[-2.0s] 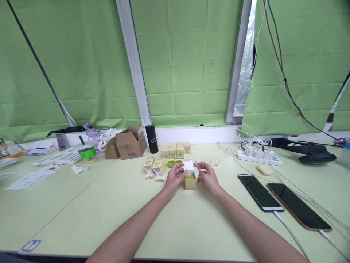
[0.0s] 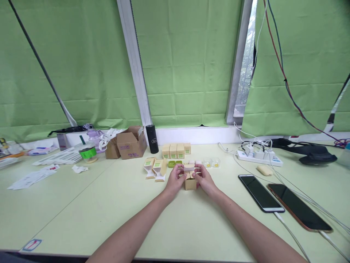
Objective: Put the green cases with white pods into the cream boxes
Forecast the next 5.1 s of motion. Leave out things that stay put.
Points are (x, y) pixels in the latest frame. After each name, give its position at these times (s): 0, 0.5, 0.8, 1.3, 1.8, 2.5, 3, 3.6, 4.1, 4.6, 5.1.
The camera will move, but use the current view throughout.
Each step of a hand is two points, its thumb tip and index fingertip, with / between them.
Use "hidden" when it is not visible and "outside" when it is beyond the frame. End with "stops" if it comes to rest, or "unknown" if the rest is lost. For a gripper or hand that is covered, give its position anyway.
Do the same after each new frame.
small cream box: (190, 181) (190, 181) (191, 182) (190, 181) (190, 181) (190, 181) (189, 178) (192, 176) (192, 174) (195, 175) (191, 146)
left hand: (189, 174)/(185, 168) (190, 174)/(186, 171) (189, 175)/(186, 171) (187, 171)/(186, 170) (187, 173)/(186, 171) (188, 176)/(187, 170) (186, 172)/(185, 169) (183, 171)/(184, 168) (184, 173)/(185, 169) (198, 177)/(196, 170) (189, 148)/(193, 141)
right hand: (192, 174)/(194, 167) (195, 171)/(195, 166) (194, 173)/(193, 169) (194, 177)/(193, 176) (194, 179)/(193, 177) (195, 181)/(193, 179) (199, 177)/(195, 168) (200, 174)/(197, 164) (204, 174)/(200, 171) stops

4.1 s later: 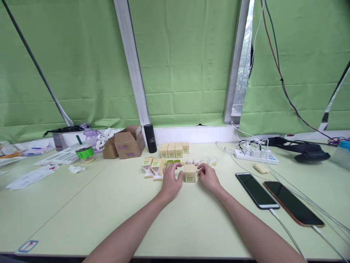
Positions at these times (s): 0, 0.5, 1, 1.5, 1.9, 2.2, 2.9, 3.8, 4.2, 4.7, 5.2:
small cream box: (190, 173) (193, 174) (189, 145) (189, 153) (188, 153) stops
green case: (177, 161) (177, 161) (177, 161) hidden hidden hidden hidden (177, 163) (178, 168) (185, 172) (188, 171)
left hand: (182, 172)/(183, 168) (195, 176)/(194, 169) (187, 147)/(191, 140) (186, 153)/(189, 148) (191, 158)/(191, 152) (193, 157)/(190, 153) (183, 165)/(184, 162) (176, 173)/(177, 168) (176, 173)/(177, 172) (181, 177)/(184, 179) (182, 176)/(185, 170)
right hand: (202, 173)/(197, 170) (201, 172)/(197, 171) (201, 172)/(197, 171) (199, 173)/(196, 171) (199, 173)/(196, 171) (199, 173)/(196, 171) (198, 174)/(195, 172) (197, 177)/(194, 174) (197, 177)/(193, 175) (191, 178)/(190, 169) (192, 175)/(190, 166)

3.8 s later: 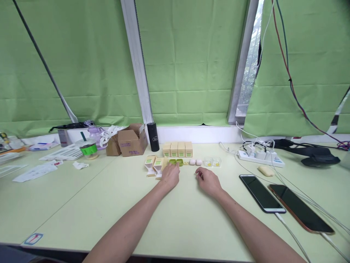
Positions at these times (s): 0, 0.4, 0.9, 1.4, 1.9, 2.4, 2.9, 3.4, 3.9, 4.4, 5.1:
green case: (179, 162) (181, 168) (188, 172) (191, 170) (191, 170) (192, 170) (190, 167) (191, 169) (191, 170) (193, 169) (183, 164)
left hand: (178, 173)/(179, 167) (179, 172)/(179, 171) (184, 177)/(186, 178) (185, 175)/(188, 169) (186, 175)/(189, 167) (185, 173)/(189, 167) (187, 171)/(187, 166) (188, 170)/(186, 170) (185, 170)/(186, 173) (188, 174)/(187, 170) (183, 169)/(181, 159)
right hand: (200, 177)/(196, 174) (199, 177)/(196, 174) (194, 178)/(193, 169) (195, 175)/(193, 166) (196, 176)/(193, 165) (195, 174)/(194, 164) (196, 174)/(196, 162) (195, 177)/(193, 164) (193, 175)/(193, 164) (195, 173)/(193, 165) (196, 176)/(189, 170)

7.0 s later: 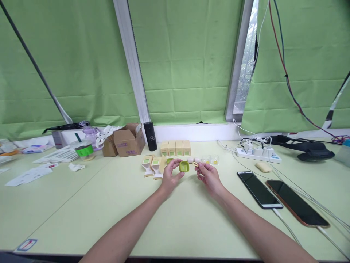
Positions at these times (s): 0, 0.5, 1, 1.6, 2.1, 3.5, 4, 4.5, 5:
green case: (184, 167) (185, 168) (187, 170) stops
small metal clip: (195, 164) (195, 165) (192, 170) (190, 172) (191, 172) hidden (186, 170) stops
left hand: (185, 172)/(181, 162) (186, 172)/(182, 162) (188, 175)/(186, 164) (190, 178)/(190, 167) (190, 178)/(191, 167) (189, 175)/(188, 163) (186, 170)/(186, 172) stops
right hand: (198, 163)/(197, 167) (194, 167)/(195, 164) (194, 171)/(191, 170) (195, 172)/(191, 171) (195, 172)/(191, 173) (194, 175)/(188, 163) stops

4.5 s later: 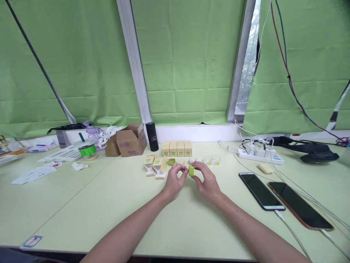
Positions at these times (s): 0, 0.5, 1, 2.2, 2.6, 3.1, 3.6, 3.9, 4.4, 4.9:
left hand: (187, 170)/(187, 174) (187, 170)/(186, 174) (186, 170)/(186, 174) (185, 172)/(185, 163) (189, 175)/(190, 164) (188, 175)/(189, 166) (189, 174)/(189, 165) (189, 174)/(189, 165) (185, 174)/(186, 160) (189, 177)/(192, 164)
right hand: (195, 175)/(191, 165) (195, 175)/(191, 165) (195, 175)/(192, 165) (197, 174)/(192, 162) (196, 175)/(190, 169) (196, 174)/(188, 169) (196, 175)/(189, 170) (196, 174)/(188, 171) (196, 172)/(194, 166) (195, 168)/(197, 174)

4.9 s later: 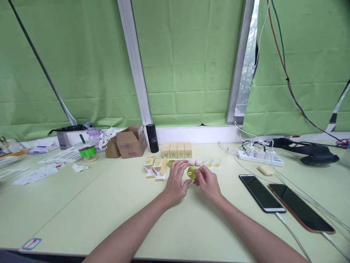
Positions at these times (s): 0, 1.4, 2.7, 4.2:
green case: (192, 173) (183, 167) (183, 167) (188, 170)
small metal clip: (189, 174) (178, 169) hidden (183, 170)
white pod: (199, 163) (198, 163) (196, 170) (193, 171)
left hand: (189, 179)/(192, 166) (184, 173)/(181, 162) (184, 172)/(182, 163) (188, 177)/(187, 166)
right hand: (196, 169)/(197, 176) (202, 164)/(199, 162) (194, 173)/(196, 166) (192, 170)/(192, 169)

